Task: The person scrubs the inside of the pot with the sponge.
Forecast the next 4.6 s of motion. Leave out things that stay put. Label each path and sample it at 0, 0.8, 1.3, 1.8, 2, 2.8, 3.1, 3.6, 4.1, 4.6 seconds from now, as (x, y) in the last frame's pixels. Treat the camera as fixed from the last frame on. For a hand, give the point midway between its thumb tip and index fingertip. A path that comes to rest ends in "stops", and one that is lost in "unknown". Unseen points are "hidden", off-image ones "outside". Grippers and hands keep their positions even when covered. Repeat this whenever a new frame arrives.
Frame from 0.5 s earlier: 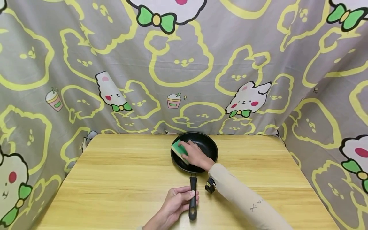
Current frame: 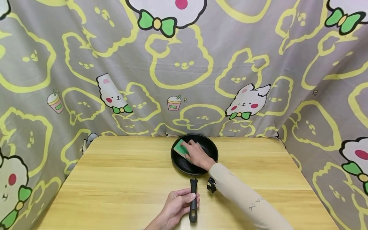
green and yellow sponge: (182, 149) (189, 146) (195, 146) (198, 149) (199, 151) (195, 161) (192, 163) (184, 165) (180, 160) (181, 154)
right hand: (182, 150) (190, 148) (197, 149) (199, 152) (200, 155) (197, 163) (194, 166) (184, 165) (179, 159) (180, 152)

